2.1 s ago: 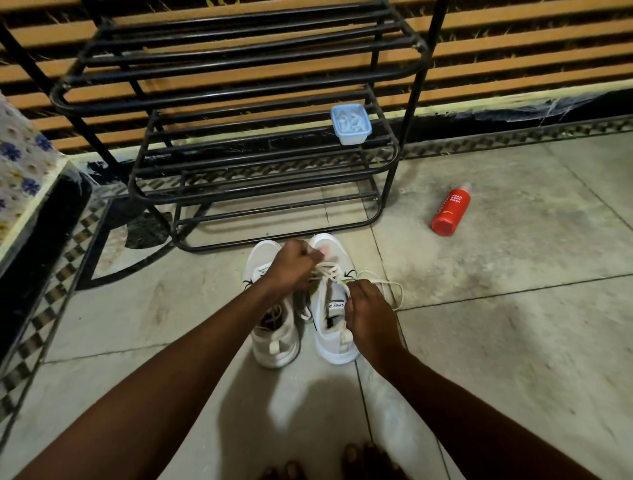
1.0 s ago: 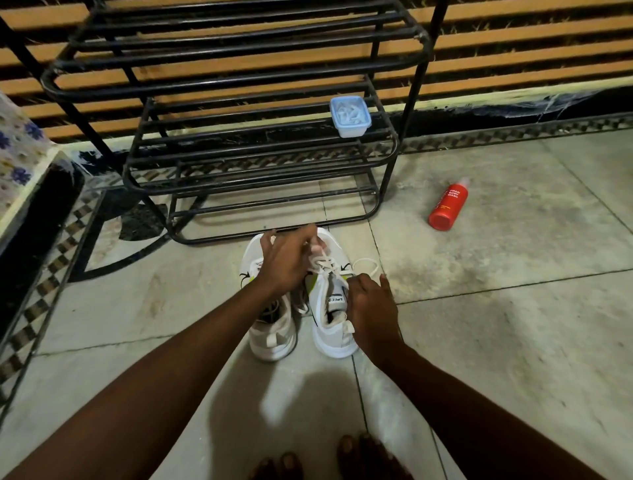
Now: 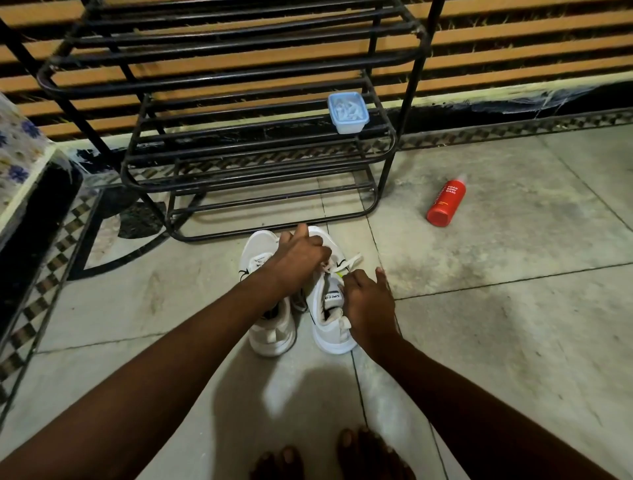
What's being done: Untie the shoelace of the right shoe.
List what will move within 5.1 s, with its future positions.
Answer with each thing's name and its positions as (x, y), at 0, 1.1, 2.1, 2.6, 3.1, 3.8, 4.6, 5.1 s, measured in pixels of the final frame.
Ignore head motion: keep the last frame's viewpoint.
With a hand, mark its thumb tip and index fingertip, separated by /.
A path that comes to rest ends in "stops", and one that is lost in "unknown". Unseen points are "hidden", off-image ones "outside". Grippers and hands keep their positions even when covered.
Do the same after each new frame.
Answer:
white shoelace: (334, 264) (316, 257) (320, 266) (324, 258) stops
left hand: (317, 260)/(325, 257) (312, 234)/(305, 256) (329, 309)/(314, 255) (330, 312)/(309, 265) (332, 312)/(312, 266) (331, 313)/(311, 267) stops
right hand: (354, 297)/(348, 285) (358, 302)/(356, 298) (331, 275)/(323, 262) (336, 253)/(332, 254) (327, 260)/(331, 258) (335, 273)/(330, 282) (332, 258)/(336, 271) (329, 260)/(330, 246)

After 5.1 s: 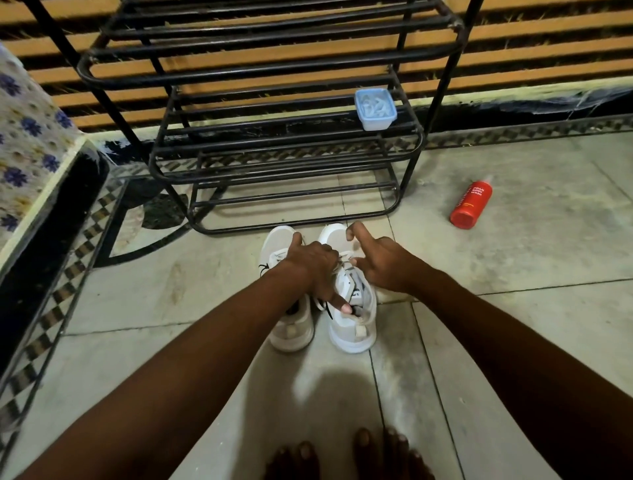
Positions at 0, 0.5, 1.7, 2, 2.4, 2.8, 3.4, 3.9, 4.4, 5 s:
white shoelace: (348, 259) (358, 252) (348, 260) (358, 257) (361, 261) (355, 258) (414, 221) (371, 265) (355, 267) (347, 260)
left hand: (351, 310)/(329, 267) (351, 310)/(329, 265) (350, 309)/(330, 259) (349, 310)/(328, 262) (349, 310)/(328, 270) (350, 311)/(332, 261) (350, 312)/(328, 265) (361, 270)/(344, 253) (345, 265)/(345, 257) (330, 245)/(325, 241)
right hand: (352, 258)/(353, 244) (378, 232)/(374, 239) (362, 269)/(357, 254) (376, 243)/(379, 244) (391, 224)/(390, 231) (365, 249)/(385, 248) (411, 204)/(422, 207) (389, 269)/(389, 261) (359, 297)/(359, 272) (367, 299)/(360, 271)

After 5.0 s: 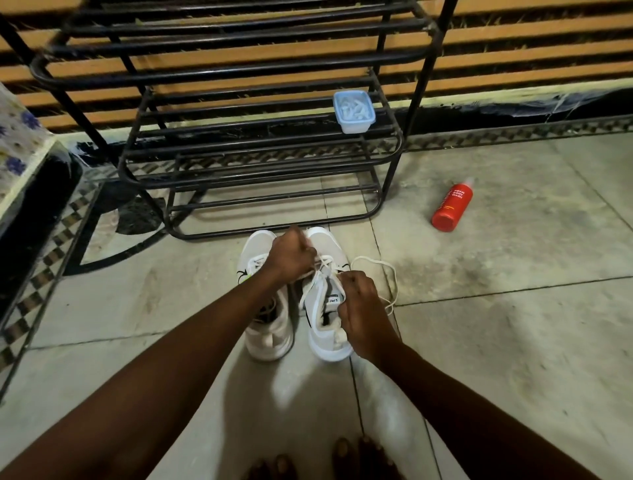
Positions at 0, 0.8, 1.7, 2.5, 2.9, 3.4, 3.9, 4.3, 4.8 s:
white shoelace: (326, 265) (317, 265) (322, 264) (329, 264) (314, 257) (319, 260) (313, 259) (314, 252) (316, 266)
left hand: (309, 250)/(305, 246) (317, 250)/(311, 251) (323, 244)/(320, 251) (314, 260)/(314, 245) (291, 227)/(301, 242) (316, 256)/(306, 253) (305, 208)/(303, 218) (297, 219)/(295, 226) (323, 260)/(318, 257)
right hand: (346, 305)/(340, 277) (341, 294)/(343, 275) (348, 307)/(346, 283) (344, 304)/(349, 280) (349, 306)/(348, 283) (353, 308)/(352, 285) stops

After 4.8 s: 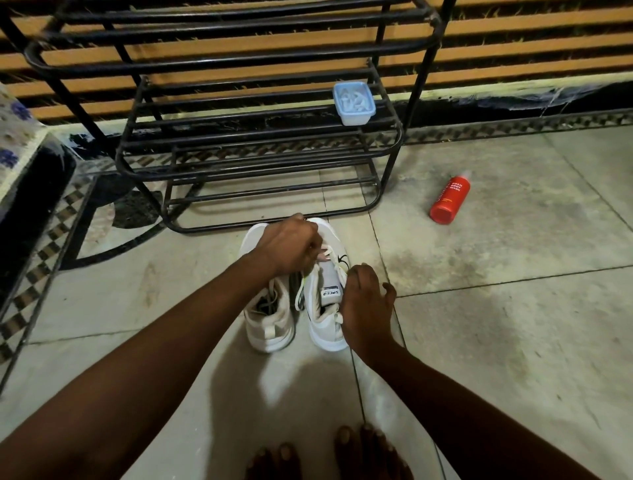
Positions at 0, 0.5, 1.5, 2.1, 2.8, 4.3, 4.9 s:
white shoelace: (316, 257) (313, 254) (319, 254) (325, 257) stops
left hand: (324, 252)/(318, 249) (318, 274)/(314, 240) (322, 292)/(310, 255) (323, 292)/(309, 259) stops
right hand: (352, 305)/(353, 281) (348, 293)/(350, 277) (329, 255)/(327, 252) (334, 253)/(333, 252) (335, 255)/(342, 257) (342, 252)/(343, 255) (352, 262)/(341, 256)

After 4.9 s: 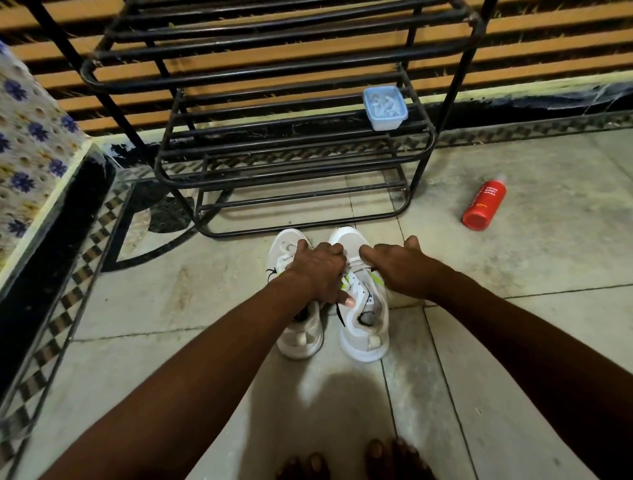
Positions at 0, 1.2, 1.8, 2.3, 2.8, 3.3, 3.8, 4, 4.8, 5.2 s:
white shoelace: (358, 262) (369, 258) (361, 261) (377, 260) (380, 260) (377, 262) (377, 260) (360, 260) (366, 265) (338, 234)
left hand: (354, 303)/(339, 271) (354, 303)/(339, 272) (353, 304)/(341, 266) (353, 305)/(340, 268) (353, 305)/(339, 274) (352, 305)/(338, 269) (344, 278)/(342, 257) (337, 268)/(340, 254) (325, 246)/(337, 224) (313, 197)/(319, 196)
right hand: (383, 270)/(371, 263) (387, 230)/(385, 236) (376, 263)/(376, 259) (398, 246)/(411, 251) (406, 247)/(419, 251) (418, 252)/(429, 252) (395, 270)/(402, 261) (382, 270)/(386, 262) (367, 290)/(355, 268) (366, 292)/(356, 272)

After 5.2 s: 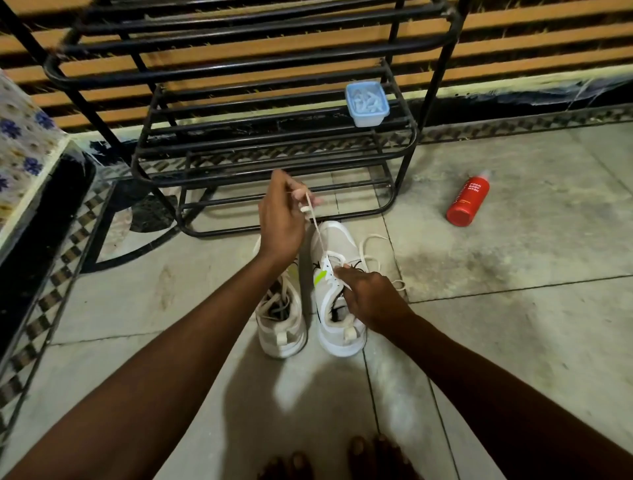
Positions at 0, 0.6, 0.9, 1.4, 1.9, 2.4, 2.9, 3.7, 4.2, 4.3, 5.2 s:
white shoelace: (318, 233) (325, 254) (327, 256) (318, 250) (317, 240) (328, 245) (313, 236) (324, 256) (324, 252) (321, 250) (317, 213)
left hand: (292, 195)/(299, 194) (314, 217)/(325, 209) (309, 246)/(309, 247) (293, 193)/(300, 201) (319, 210)/(317, 232) (332, 230)/(322, 223) (313, 223)/(310, 234) (316, 261)/(317, 261) (319, 251)/(316, 245) (318, 255)/(314, 245) (320, 199)/(327, 199)
right hand: (349, 290)/(339, 271) (348, 291)/(337, 270) (349, 293)/(337, 273) (348, 292)/(337, 272) (350, 294)/(337, 273) (347, 294)/(336, 274) (349, 294)/(338, 273) (349, 295)/(339, 276) (359, 297)/(341, 270) (361, 295)/(345, 269) (330, 263)/(331, 238)

